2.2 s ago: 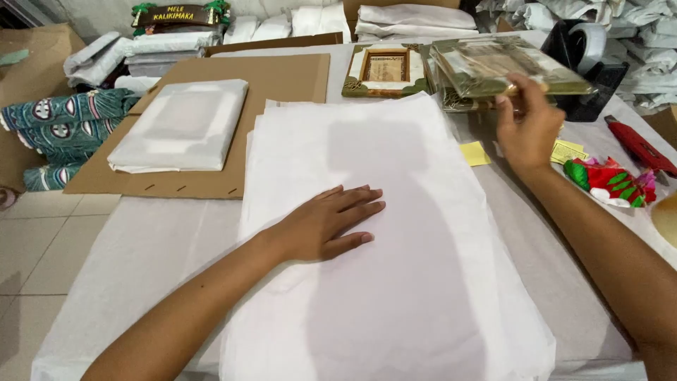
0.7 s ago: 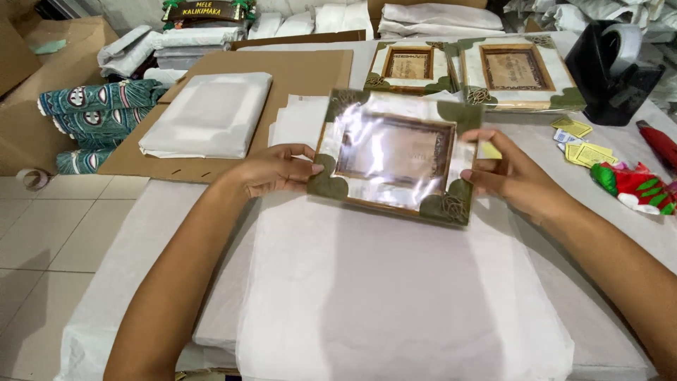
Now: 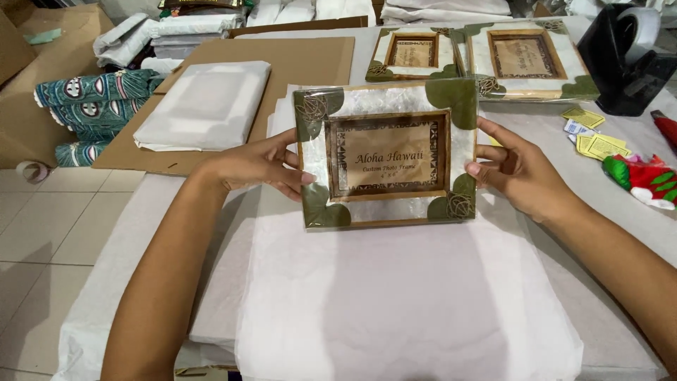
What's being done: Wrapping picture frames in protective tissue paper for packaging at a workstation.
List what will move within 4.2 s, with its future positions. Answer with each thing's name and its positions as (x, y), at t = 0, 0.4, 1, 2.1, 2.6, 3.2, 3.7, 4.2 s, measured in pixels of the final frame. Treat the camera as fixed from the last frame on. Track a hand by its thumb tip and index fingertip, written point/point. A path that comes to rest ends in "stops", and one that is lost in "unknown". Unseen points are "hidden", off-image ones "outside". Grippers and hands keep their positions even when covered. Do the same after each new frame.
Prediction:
green-cornered picture frame in plastic sleeve: (386, 155) (385, 158) (382, 175) (384, 184) (390, 195) stops
left hand: (307, 183)/(329, 138) (307, 177)/(326, 141) (313, 181)/(312, 175) (310, 177)/(303, 172) (308, 191)/(308, 184) (288, 149)/(310, 138) (298, 157)/(305, 139) (297, 157)/(304, 140)
right hand: (470, 170)/(472, 119) (467, 171)/(467, 132) (456, 184)/(454, 152) (467, 185)/(468, 182) (461, 189)/(468, 191) (468, 165)/(461, 144) (445, 190)/(444, 146) (444, 192)/(442, 147)

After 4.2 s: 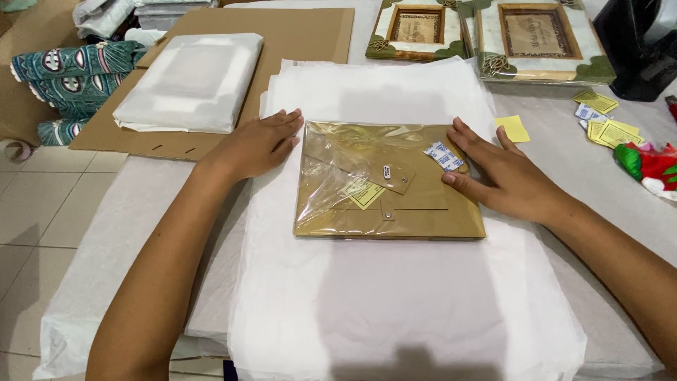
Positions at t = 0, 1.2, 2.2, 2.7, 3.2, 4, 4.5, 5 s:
white tissue paper sheet: (394, 207) (394, 207) (394, 207) (394, 207) (409, 207) (391, 210) stops
left hand: (293, 139)/(300, 120) (310, 183)/(316, 118) (295, 197)/(308, 120) (323, 158)/(318, 88) (374, 234)/(392, 172) (366, 239)/(385, 176) stops
right hand: (449, 177)/(448, 130) (459, 186)/(454, 134) (460, 185)/(455, 142) (506, 134)/(504, 123) (476, 169)/(488, 171) (477, 165)/(486, 167) (484, 160)/(486, 156) (470, 165)/(470, 139)

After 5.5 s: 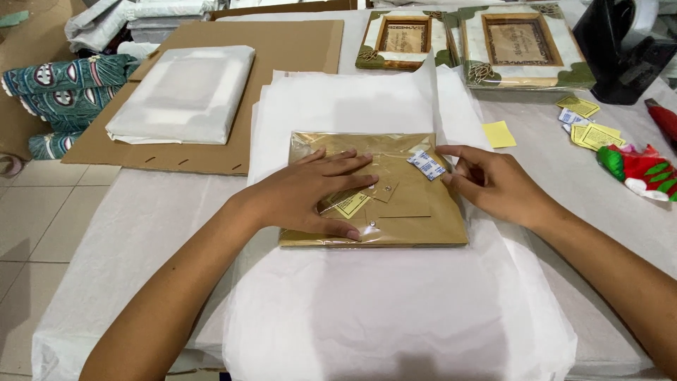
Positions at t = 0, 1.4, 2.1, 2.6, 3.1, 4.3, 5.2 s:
left hand: (359, 243)/(376, 182) (357, 236)/(376, 177) (355, 235)/(376, 176) (357, 236)/(377, 176) (357, 235)/(376, 175) (376, 199)/(385, 168) (437, 111)/(415, 95)
right hand: (452, 178)/(441, 153) (462, 201)/(427, 199) (474, 266)/(428, 207) (476, 260)/(423, 213) (451, 201)/(419, 189) (457, 251)/(422, 242) (453, 272)/(451, 268)

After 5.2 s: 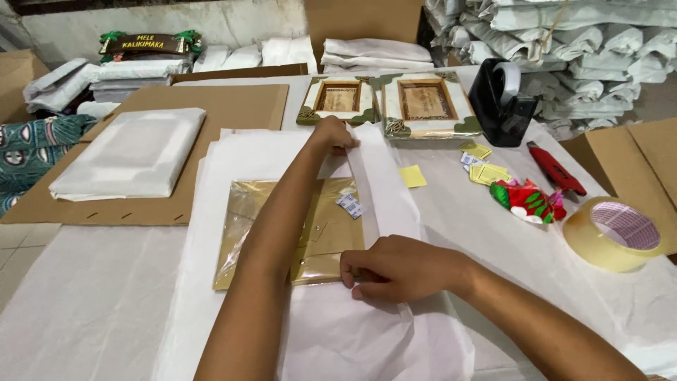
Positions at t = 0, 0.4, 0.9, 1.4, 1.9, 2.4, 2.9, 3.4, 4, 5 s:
white tissue paper sheet: (301, 254) (301, 258) (301, 260) (298, 261) (292, 264) (288, 265) (283, 267) (282, 266) (289, 262) (288, 261)
left hand: (364, 155)/(347, 143) (359, 140)/(349, 134) (359, 139)/(352, 137) (356, 137)/(343, 139) (368, 214)/(380, 211) (357, 227)/(378, 207) (357, 229)/(377, 208) (357, 230)/(377, 206) (359, 232)/(378, 210) (206, 229)/(188, 223)
right hand: (354, 291)/(356, 289) (356, 298)/(356, 291) (358, 301)/(358, 291) (356, 307)/(356, 296) (345, 306)/(345, 296) (373, 341)/(396, 301) outside outside (381, 257)/(378, 253) (362, 242)/(359, 225)

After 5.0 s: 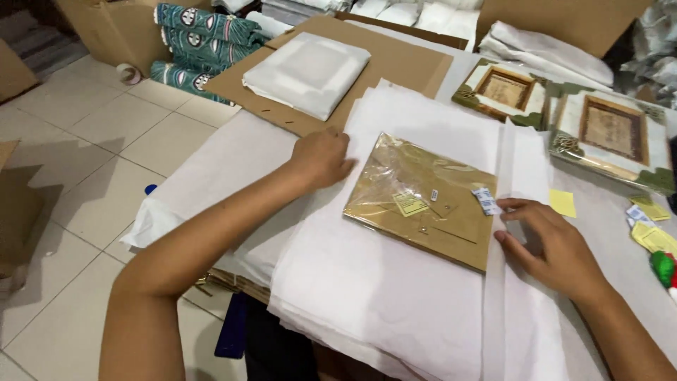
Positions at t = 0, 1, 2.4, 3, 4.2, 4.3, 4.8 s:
left hand: (355, 160)/(340, 148) (349, 172)/(332, 174) (377, 152)/(391, 145) (368, 201)/(376, 175) (338, 240)/(326, 222) (336, 239)/(322, 220) (328, 277)/(327, 229)

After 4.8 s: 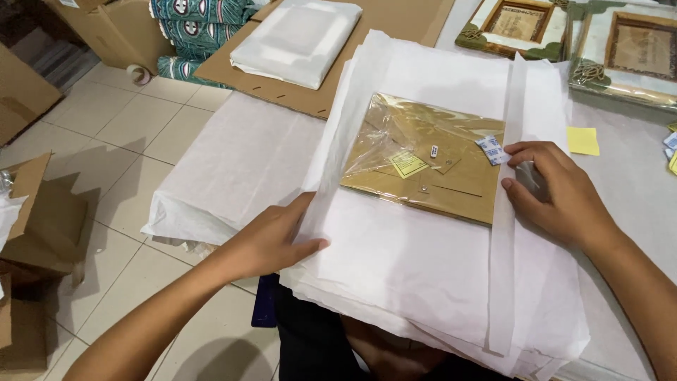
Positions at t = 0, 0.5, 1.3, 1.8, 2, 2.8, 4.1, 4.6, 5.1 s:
left hand: (324, 243)/(323, 197) (312, 249)/(314, 226) (360, 145)/(366, 134) (358, 150)/(372, 137) (359, 159)/(372, 138) (335, 237)/(375, 140) (389, 128)/(393, 74) (391, 131)/(392, 72) (376, 141)/(379, 136)

